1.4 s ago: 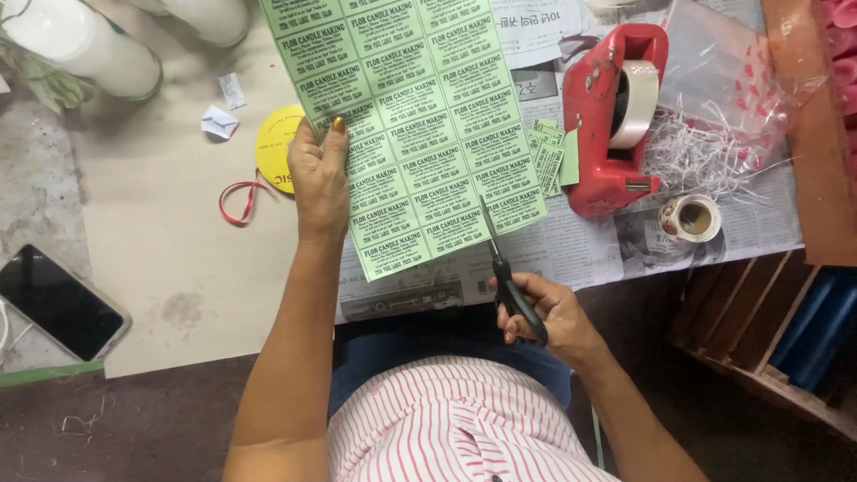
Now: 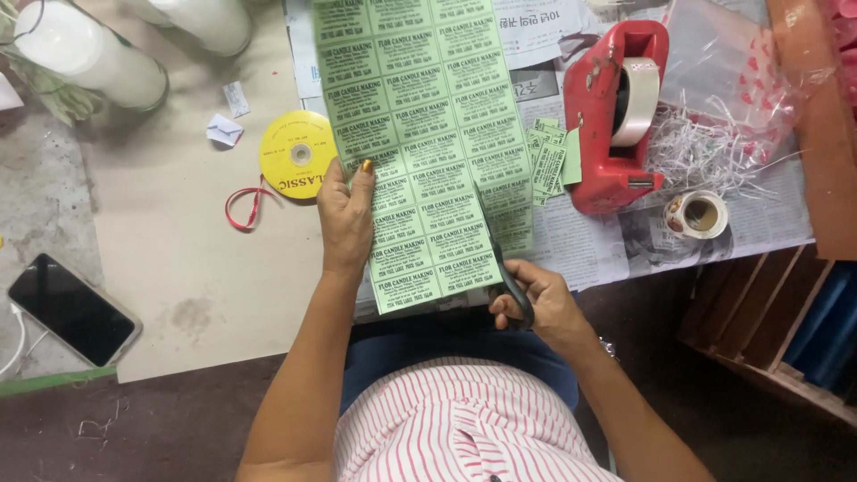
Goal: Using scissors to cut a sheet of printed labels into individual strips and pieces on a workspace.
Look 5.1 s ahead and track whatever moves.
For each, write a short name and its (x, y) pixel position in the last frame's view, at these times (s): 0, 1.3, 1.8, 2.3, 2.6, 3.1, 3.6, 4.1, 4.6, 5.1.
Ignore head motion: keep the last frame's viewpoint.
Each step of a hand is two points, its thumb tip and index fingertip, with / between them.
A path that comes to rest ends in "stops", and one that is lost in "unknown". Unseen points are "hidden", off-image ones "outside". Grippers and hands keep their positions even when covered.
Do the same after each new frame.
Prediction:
black-handled scissors: (503, 270) (499, 218) (496, 202) (492, 191) (492, 192) (493, 164) (504, 181) (505, 318) (501, 289) (501, 292)
green printed label sheet: (422, 145) (443, 177) (438, 191) (428, 206) (427, 209) (425, 223) (382, 162) (426, 110) (433, 116) (434, 120)
left hand: (363, 156)/(374, 153) (389, 181)/(401, 177) (385, 194)/(399, 187) (384, 206)/(397, 197) (385, 214)/(398, 201) (387, 219)/(401, 211) (351, 167)/(363, 158) (392, 114)/(392, 102) (386, 118)/(396, 111) (387, 121)/(396, 115)
right hand: (491, 302)/(487, 275) (483, 239)/(480, 221) (473, 225)/(473, 206) (469, 216)/(472, 202) (468, 210)/(471, 197) (473, 184)/(475, 177) (484, 210)/(488, 191) (509, 364)/(487, 319) (503, 346)/(485, 299) (497, 344)/(490, 302)

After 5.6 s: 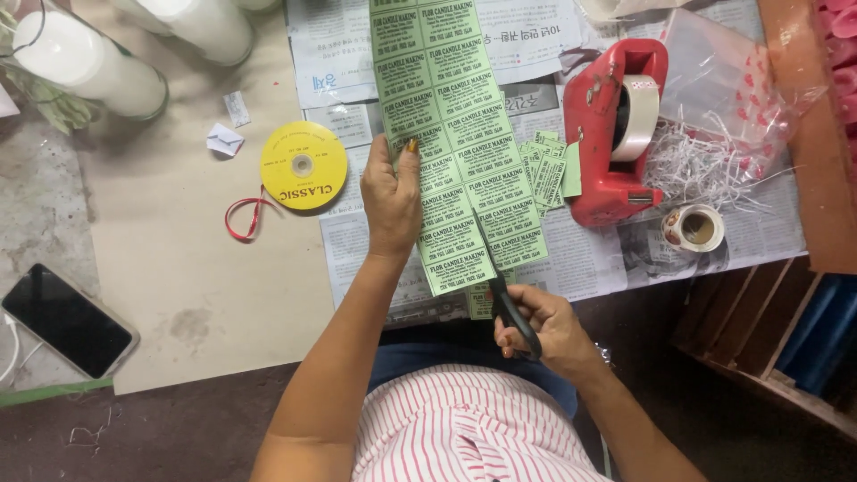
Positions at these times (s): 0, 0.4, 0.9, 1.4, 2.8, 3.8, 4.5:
black-handled scissors: (503, 295) (509, 287) (507, 272) (508, 265) (474, 211) (446, 182) (455, 164)
green printed label sheet: (451, 137) (460, 143) (476, 156) (482, 170) (435, 188) (414, 215) (425, 215)
left hand: (409, 144)/(423, 146) (428, 156)/(438, 154) (446, 175)/(450, 171) (454, 189)/(459, 181) (428, 199)/(435, 194) (412, 214)/(420, 205) (419, 209)/(428, 205)
right hand: (495, 340)/(489, 300) (494, 322)/(488, 288) (494, 314)/(489, 277) (492, 297)/(490, 267) (457, 237)/(459, 218) (431, 208)/(434, 198) (440, 185)/(444, 184)

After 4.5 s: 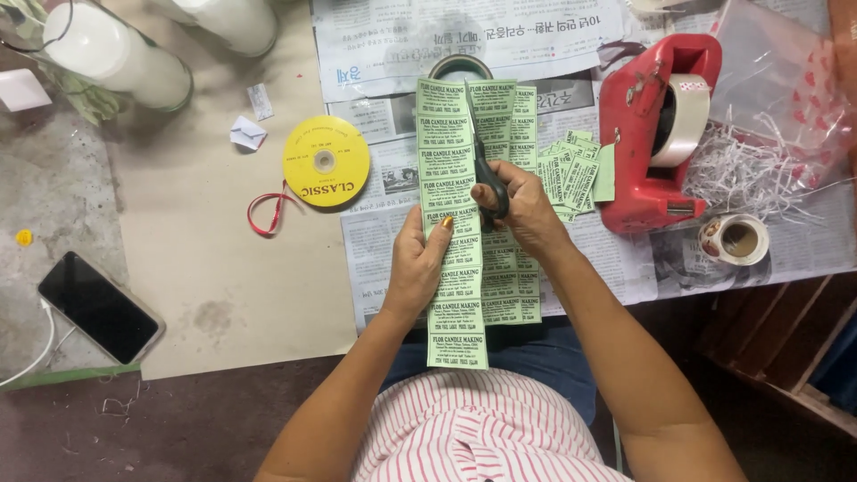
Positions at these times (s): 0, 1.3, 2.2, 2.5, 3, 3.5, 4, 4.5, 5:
black-handled scissors: (483, 166) (589, 254) (595, 248) (593, 247) (592, 241) (596, 246) (586, 256) (582, 255) (586, 244)
green printed label sheet: (451, 221) (479, 209) (491, 211) (492, 212) (493, 223) (473, 212) (482, 214) (485, 215) (490, 231)
left hand: (446, 215)/(454, 209) (467, 185)/(452, 206) (483, 189)/(472, 208) (486, 192)/(473, 211) (488, 200)/(473, 219) (477, 178)/(465, 202) (492, 182)/(479, 202) (495, 186)/(481, 206) (509, 194)/(492, 216)
right hand: (467, 188)/(471, 186) (588, 285)/(578, 257) (598, 277)/(582, 255) (591, 283)/(579, 253) (592, 270)/(579, 243) (594, 274)/(582, 252) (589, 285)/(572, 268) (579, 288)/(568, 263) (583, 274)/(570, 246)

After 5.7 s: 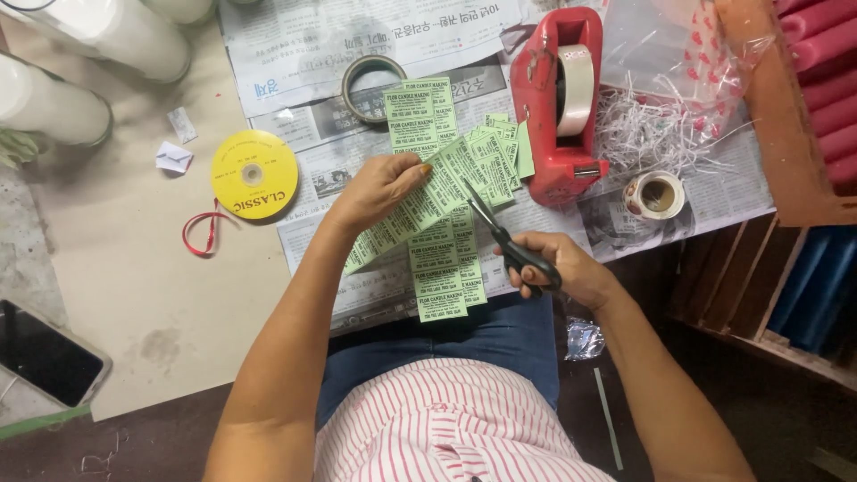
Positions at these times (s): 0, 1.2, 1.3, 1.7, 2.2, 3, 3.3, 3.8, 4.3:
black-handled scissors: (506, 244) (505, 227) (505, 227) (514, 211) (511, 232) (511, 222) (511, 215) (501, 236) (500, 232)
green printed label sheet: (416, 204) (429, 221) (430, 220) (422, 200) (429, 197) (432, 211) (432, 205) (432, 191) (438, 197)
left hand: (426, 168)/(418, 188) (456, 176)/(446, 198) (456, 175)/(446, 198) (413, 188)/(407, 196) (418, 180)/(417, 186) (431, 188)/(428, 201) (434, 184)/(429, 194) (428, 169)/(427, 178) (433, 175)/(432, 184)
right hand: (514, 274)/(499, 258) (502, 258)/(494, 235) (503, 260)/(495, 237) (508, 240)/(507, 223) (512, 262)/(502, 244) (509, 252)/(501, 230) (508, 247)/(504, 226) (504, 266)/(495, 253) (499, 270)/(491, 244)

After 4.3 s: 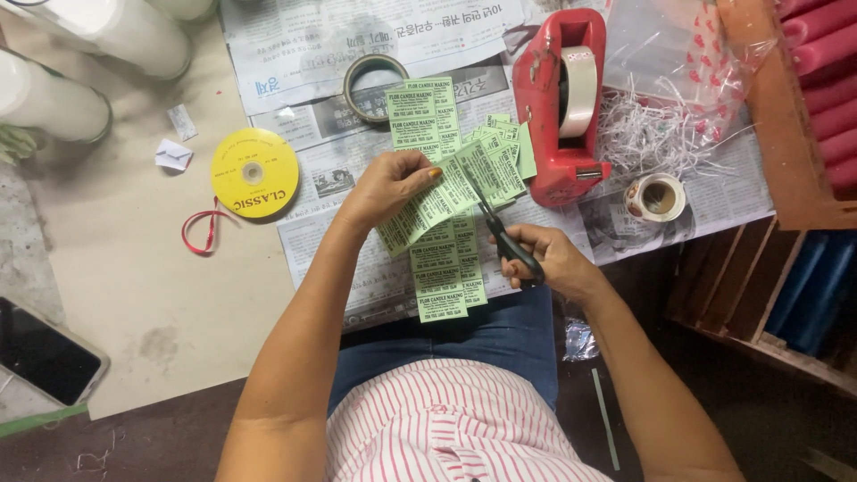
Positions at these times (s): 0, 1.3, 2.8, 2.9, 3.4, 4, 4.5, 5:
black-handled scissors: (501, 233) (506, 229) (520, 222) (519, 233) (504, 229) (510, 220) (508, 208) (501, 229)
green printed label sheet: (439, 197) (446, 176) (437, 169) (435, 166) (455, 173) (465, 188) (461, 174) (465, 164)
left hand: (434, 175)/(433, 184) (427, 179)/(423, 178) (412, 177)/(409, 172) (409, 171)/(408, 167) (432, 181)/(430, 176) (448, 190)/(446, 185) (442, 186)/(439, 189) (447, 175)/(445, 176)
right hand: (500, 270)/(492, 245) (507, 260)/(499, 244) (514, 253)/(511, 238) (518, 266)/(511, 245) (501, 265)/(495, 241) (506, 252)/(498, 226) (500, 237)/(500, 219) (495, 261)/(491, 243)

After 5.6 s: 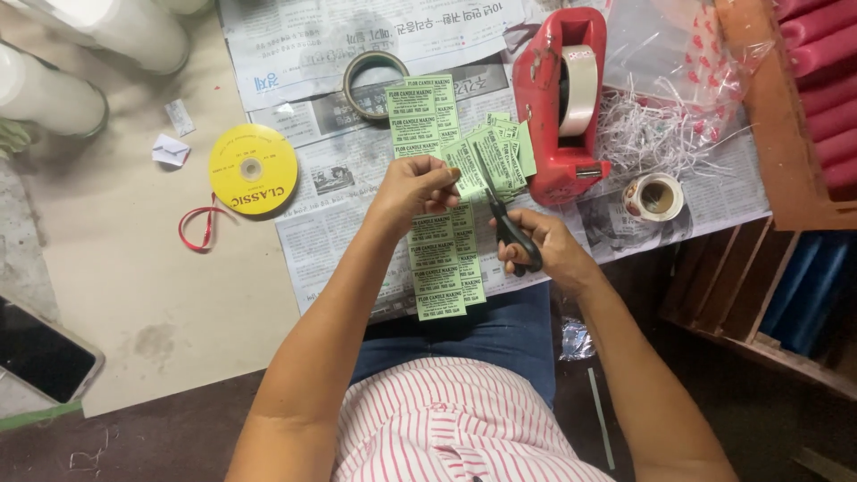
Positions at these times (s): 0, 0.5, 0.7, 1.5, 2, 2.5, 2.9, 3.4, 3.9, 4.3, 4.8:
black-handled scissors: (503, 218) (514, 200) (521, 204) (519, 208) (529, 237) (528, 226) (527, 227) (525, 219) (520, 208) (514, 236) (509, 225)
green printed label sheet: (469, 170) (482, 155) (477, 150) (477, 150) hidden hidden hidden hidden hidden hidden hidden
green label strip: (428, 221) (428, 221) (428, 221) (422, 178) (429, 194) (422, 209) (421, 210) (441, 217) (419, 200) (409, 191) (414, 203)
left hand: (453, 177)/(454, 179) (468, 164)/(471, 165) (448, 141)/(437, 135) (399, 118)/(406, 120) (446, 145)/(441, 155) (450, 169)/(446, 179) (453, 169)/(448, 184) (466, 176)/(455, 192) (417, 183)/(408, 189) (412, 176)/(408, 181) (424, 178)/(419, 188)
right hand: (497, 252)/(493, 228) (502, 229)/(504, 210) (503, 231)/(508, 212) (505, 236)/(506, 217) (530, 276)/(519, 249) (532, 265)/(520, 239) (531, 267)/(521, 239) (522, 256)/(514, 229) (510, 239)/(512, 221) (514, 270)/(506, 250) (506, 259)/(501, 236)

